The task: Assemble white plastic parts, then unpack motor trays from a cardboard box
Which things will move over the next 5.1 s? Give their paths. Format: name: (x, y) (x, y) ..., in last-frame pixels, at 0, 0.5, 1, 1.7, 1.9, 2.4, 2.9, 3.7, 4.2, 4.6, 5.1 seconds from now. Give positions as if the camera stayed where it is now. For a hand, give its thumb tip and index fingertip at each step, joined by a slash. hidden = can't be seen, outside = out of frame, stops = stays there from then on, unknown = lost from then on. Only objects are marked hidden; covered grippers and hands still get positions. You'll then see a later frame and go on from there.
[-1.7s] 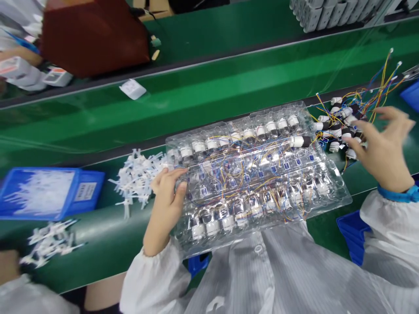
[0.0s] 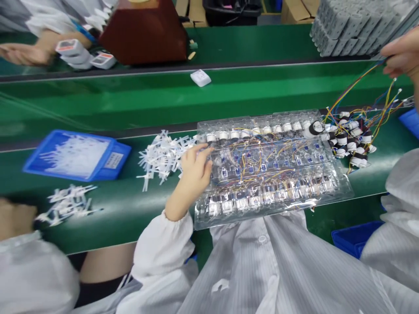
black and white pump motor with wires: hidden (218, 167) (230, 163) (244, 167) (232, 170) (235, 171) (235, 171) (235, 171) (236, 170) (247, 147) (254, 158)
white plastic connector with tubes: hidden hidden hidden hidden hidden hidden hidden (211, 148) (266, 136) (267, 151) (253, 153)
left hand: (211, 161)/(214, 150) (243, 168)/(240, 131) (229, 171)/(224, 145) (224, 179)/(229, 160) (210, 185)/(217, 168) (198, 162)/(183, 148) (190, 152)/(187, 145) (205, 157)/(203, 163) (222, 175)/(245, 182) (251, 155)/(251, 142) (249, 161)/(250, 158)

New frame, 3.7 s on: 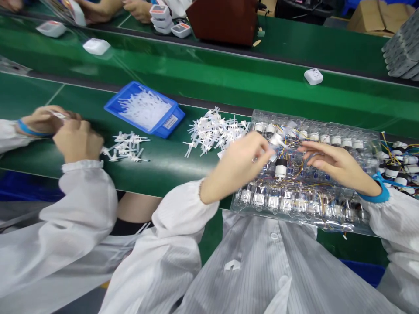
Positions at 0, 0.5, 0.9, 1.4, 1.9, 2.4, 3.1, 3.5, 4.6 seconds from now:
black and white pump motor with wires: (281, 168) (282, 168) (301, 150) (299, 162) stops
white plastic connector with tubes: (277, 141) (336, 146) (325, 160) (305, 157) (303, 159) hidden hidden hidden hidden
left hand: (269, 148)/(264, 152) (269, 168)/(289, 182) (306, 159)/(307, 147) (295, 163)/(296, 160) (296, 163)/(295, 162) (292, 161)/(293, 165) (292, 159)/(293, 163) (294, 165)/(293, 164) (296, 160)/(291, 164)
right hand: (310, 163)/(298, 145) (338, 142)/(332, 130) (318, 153)/(313, 156) (305, 157)/(303, 159) (305, 158)/(301, 162) stops

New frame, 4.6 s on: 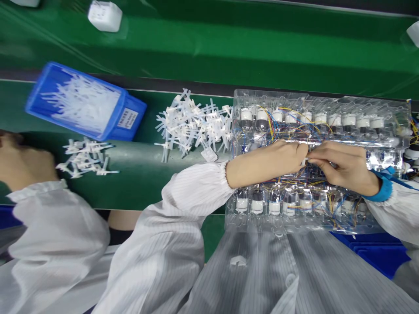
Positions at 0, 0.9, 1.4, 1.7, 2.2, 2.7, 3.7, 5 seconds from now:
white plastic connector with tubes: hidden hidden hidden hidden hidden hidden (321, 160) (328, 168)
left hand: (301, 158)/(293, 161) (299, 159)/(295, 156) (295, 157)/(297, 159) (293, 156)/(297, 155) (300, 158)/(299, 152) (299, 159)/(298, 154) (301, 163)/(299, 154) (252, 156)/(267, 165)
right hand: (314, 157)/(306, 164) (324, 154)/(306, 164) (323, 157)/(306, 161) (319, 156)/(306, 161) (312, 153)/(307, 156) (320, 153)/(317, 164) (314, 165)/(308, 158) (333, 175)/(336, 161)

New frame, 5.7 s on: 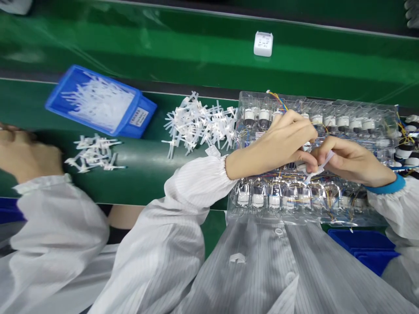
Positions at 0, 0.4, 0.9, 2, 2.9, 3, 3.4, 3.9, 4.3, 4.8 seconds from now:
white plastic connector with tubes: (321, 165) (321, 153) (330, 147) (318, 158) (326, 152) (326, 152) (326, 152) (324, 154) stops
left hand: (321, 164)/(310, 146) (316, 164)/(304, 148) (316, 154)/(313, 142) (310, 160)/(305, 152) (315, 159)/(307, 149) (315, 159)/(307, 149) (314, 158)/(306, 149) (309, 154)/(302, 153) (310, 153)/(306, 151) (305, 149)/(301, 148)
right hand: (331, 164)/(324, 165) (327, 152)/(325, 150) (325, 131)/(321, 137) (312, 156)/(314, 153) (313, 152)/(313, 154) (314, 151)/(313, 154) (314, 153)/(313, 154) (311, 154)/(312, 157) stops

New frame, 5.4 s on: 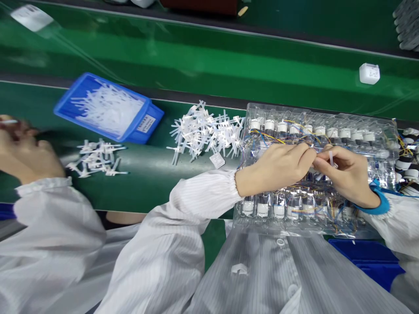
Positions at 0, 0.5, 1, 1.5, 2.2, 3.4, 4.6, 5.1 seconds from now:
left hand: (315, 162)/(306, 158) (319, 166)/(310, 157) (300, 158)/(307, 158) (300, 157)/(306, 160) (295, 161)/(304, 162) (325, 151)/(301, 169) (305, 160)/(300, 162) (302, 158)/(300, 159)
right hand: (312, 161)/(314, 165) (321, 164)/(313, 167) (319, 164)/(315, 165) (318, 165)/(314, 166) (314, 166)/(304, 167) (318, 167)/(315, 169) (315, 165)/(310, 169) (313, 163)/(308, 168)

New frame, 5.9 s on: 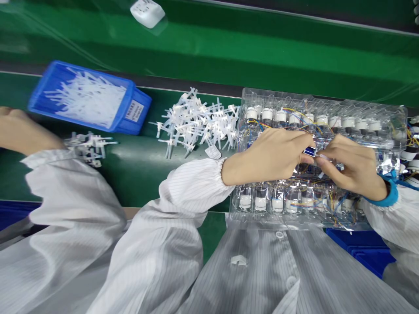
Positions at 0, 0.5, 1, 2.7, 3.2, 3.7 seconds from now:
black and white pump motor with wires: hidden hidden (315, 155) (331, 79) (228, 107) (246, 111)
white plastic connector with tubes: (329, 160) (327, 152) (326, 143) hidden (256, 77) (254, 95)
small blue solenoid valve with wires: (310, 152) (309, 152) (307, 135) (330, 31) (236, 100) (261, 113)
left hand: (309, 156)/(302, 152) (304, 155)/(302, 153) (307, 138)/(304, 134) (246, 145)/(240, 145) (209, 160)/(217, 141) unknown
right hand: (315, 160)/(316, 165) (313, 160)/(312, 166) (320, 152)/(312, 149) unknown

